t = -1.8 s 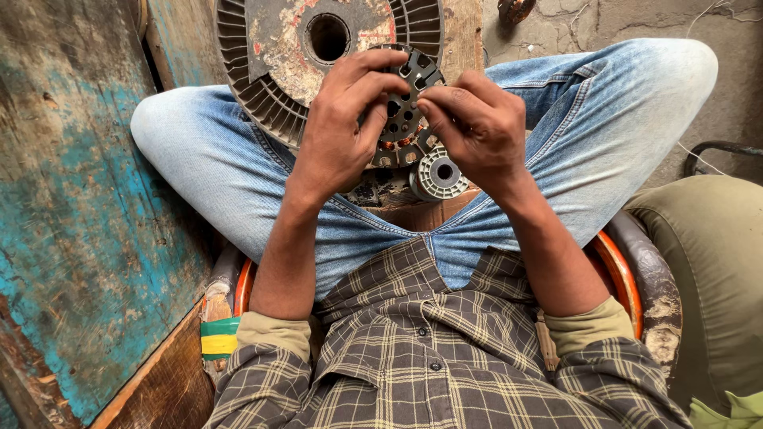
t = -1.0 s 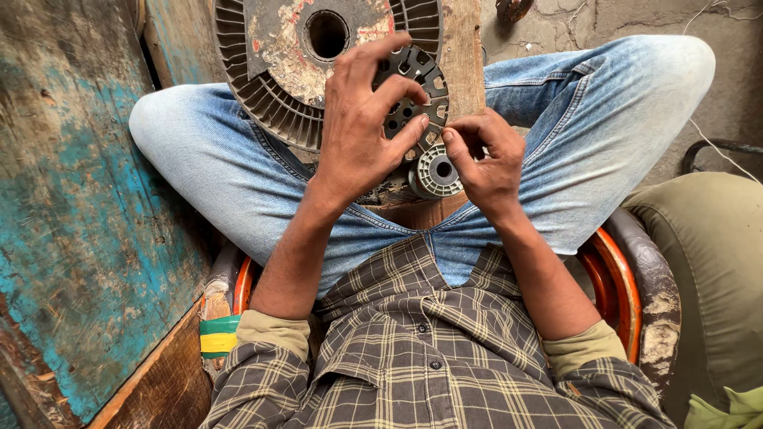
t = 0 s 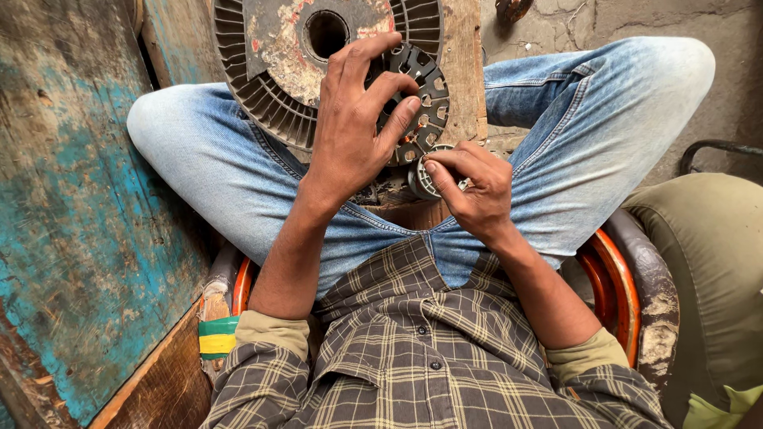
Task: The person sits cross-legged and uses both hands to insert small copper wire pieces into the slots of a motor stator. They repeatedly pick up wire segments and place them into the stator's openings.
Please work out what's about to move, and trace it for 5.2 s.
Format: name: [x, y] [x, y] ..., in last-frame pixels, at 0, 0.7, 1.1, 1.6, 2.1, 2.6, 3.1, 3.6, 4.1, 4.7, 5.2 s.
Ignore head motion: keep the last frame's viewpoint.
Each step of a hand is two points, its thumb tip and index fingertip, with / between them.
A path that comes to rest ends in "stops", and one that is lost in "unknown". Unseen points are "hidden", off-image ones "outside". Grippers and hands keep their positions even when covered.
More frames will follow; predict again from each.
thin copper wire: [418, 147] [409, 128] [422, 110] [436, 128] [428, 139] [421, 149] [412, 137] [429, 127] [433, 132] [425, 141] [417, 149]
left hand: [419, 104]/[408, 95] [413, 104]/[406, 93] [422, 129]/[414, 99] [422, 124]/[413, 99] [420, 122]/[412, 97] [424, 122]/[412, 101] [412, 116]/[410, 96] [424, 133]/[414, 119] [419, 130]/[420, 131] [418, 121]/[419, 98] [422, 124]/[418, 104]
right hand: [432, 164]/[430, 158] [413, 126]/[413, 116] [426, 109]/[431, 99] [450, 133]/[448, 130] [419, 153]/[412, 146] [429, 165]/[428, 157] [416, 113]/[419, 103] [438, 113]/[439, 111] [444, 137]/[447, 133] [414, 164]/[411, 157] [427, 164]/[425, 161]

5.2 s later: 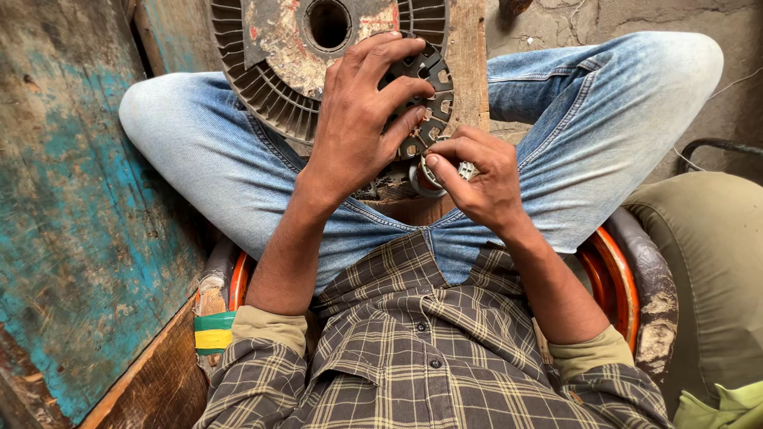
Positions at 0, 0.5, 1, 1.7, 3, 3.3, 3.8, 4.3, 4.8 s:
thin copper wire: [421, 142] [421, 135] [419, 133] [440, 134] hidden hidden hidden [438, 113] [435, 119]
left hand: [427, 115]/[424, 95] [421, 127]/[425, 97] [420, 122]/[411, 106] [419, 110]/[405, 109] [427, 115]/[413, 108] [426, 113]/[412, 106] [431, 119]/[415, 108] [428, 118]/[412, 110] [420, 113]/[407, 101]
right hand: [431, 158]/[429, 154] [430, 121]/[429, 115] [416, 115]/[420, 104] [465, 172]/[454, 158] [566, 298]/[562, 228] [650, 211]/[646, 139] [547, 147]/[588, 88] [446, 119]/[453, 109] [441, 125]/[440, 117]

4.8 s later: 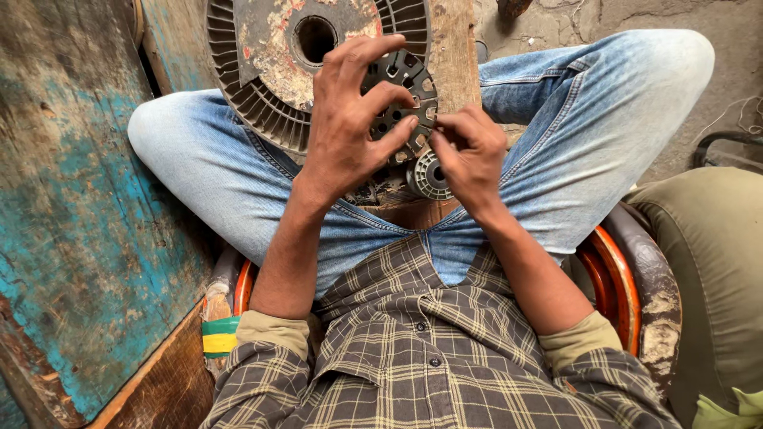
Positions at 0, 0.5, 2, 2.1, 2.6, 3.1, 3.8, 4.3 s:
thin copper wire: [430, 127] [413, 147] [408, 133] [414, 138] [408, 148] [402, 157] [390, 147] [399, 131]
left hand: [414, 123]/[401, 112] [385, 97]/[368, 83] [400, 141]/[388, 137] [397, 140]/[382, 132] [402, 131]/[381, 117] [394, 120]/[382, 116] [386, 120]/[381, 114] [405, 137]/[394, 117]
right hand: [437, 133]/[436, 125] [421, 165]/[417, 160] [418, 137]/[418, 128] [429, 146]/[430, 139] [419, 147]/[419, 146] [412, 174]/[412, 168] [401, 143]/[405, 141] [400, 106]/[403, 98]

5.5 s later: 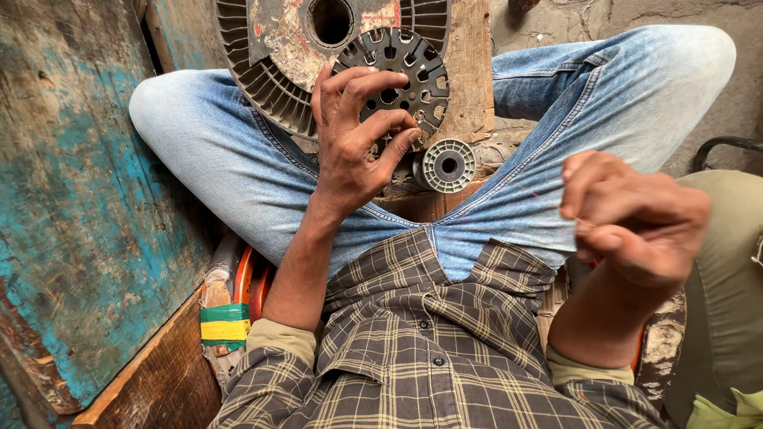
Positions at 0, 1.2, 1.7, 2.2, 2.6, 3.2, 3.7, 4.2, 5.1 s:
thin copper wire: hidden [431, 123] [422, 133] [412, 141] [403, 147] hidden hidden [429, 122] [409, 147]
left hand: [420, 137]/[409, 135] [421, 125]/[406, 123] [413, 121]/[401, 108] [413, 117]/[397, 110] [413, 113]/[397, 108] [408, 112]/[398, 107] [396, 118]/[403, 95] [415, 124]/[404, 123] [410, 122]/[399, 118]
right hand: [602, 230]/[589, 226] [445, 129]/[444, 126] [436, 143]/[436, 142] [398, 152]/[387, 148] [412, 163]/[407, 163] [409, 134]/[417, 136] [401, 87]/[414, 80] [440, 129]/[445, 126] [422, 135]/[422, 137]

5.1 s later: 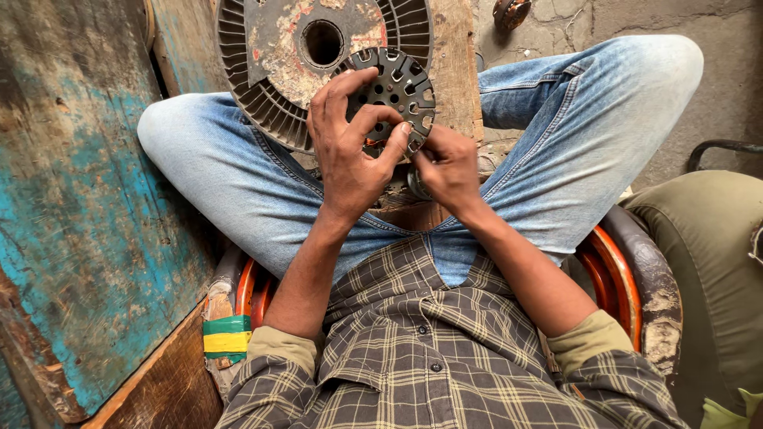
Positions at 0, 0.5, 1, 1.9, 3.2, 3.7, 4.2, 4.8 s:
thin copper wire: [405, 156] [396, 168] [401, 148] [412, 127] hidden [406, 155] [415, 148] [425, 141]
left hand: [405, 131]/[394, 128] [408, 126]/[396, 122] [407, 126]/[395, 122] [404, 142]/[397, 144] [403, 125]/[392, 121] [403, 122]/[393, 121] [398, 125]/[394, 117] [409, 130]/[394, 126]
right hand: [417, 144]/[417, 146] [412, 173]/[414, 170] [407, 166]/[410, 161] [420, 114]/[417, 108] [401, 150]/[393, 149] [414, 171]/[412, 165] [405, 107]/[409, 100] [438, 150]/[444, 148]

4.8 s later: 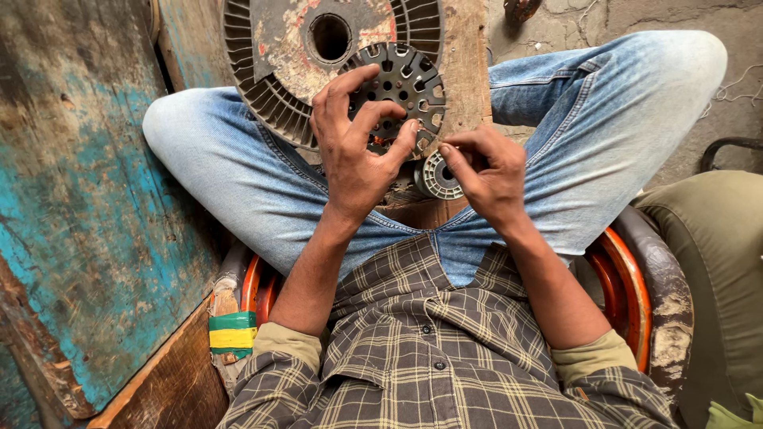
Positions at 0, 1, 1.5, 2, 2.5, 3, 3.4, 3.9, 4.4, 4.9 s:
thin copper wire: [430, 138] [412, 151] [420, 139] [428, 125] [417, 143] [407, 158] [412, 155] [410, 154] hidden hidden
right hand: [443, 147]/[449, 145] [418, 173]/[415, 165] [414, 106]/[419, 99] [443, 120]/[447, 119] [419, 138]/[417, 140] [411, 176]/[409, 170] [420, 176]/[418, 167] [413, 171]/[413, 165] [414, 164]/[414, 154] [420, 147]/[407, 133]

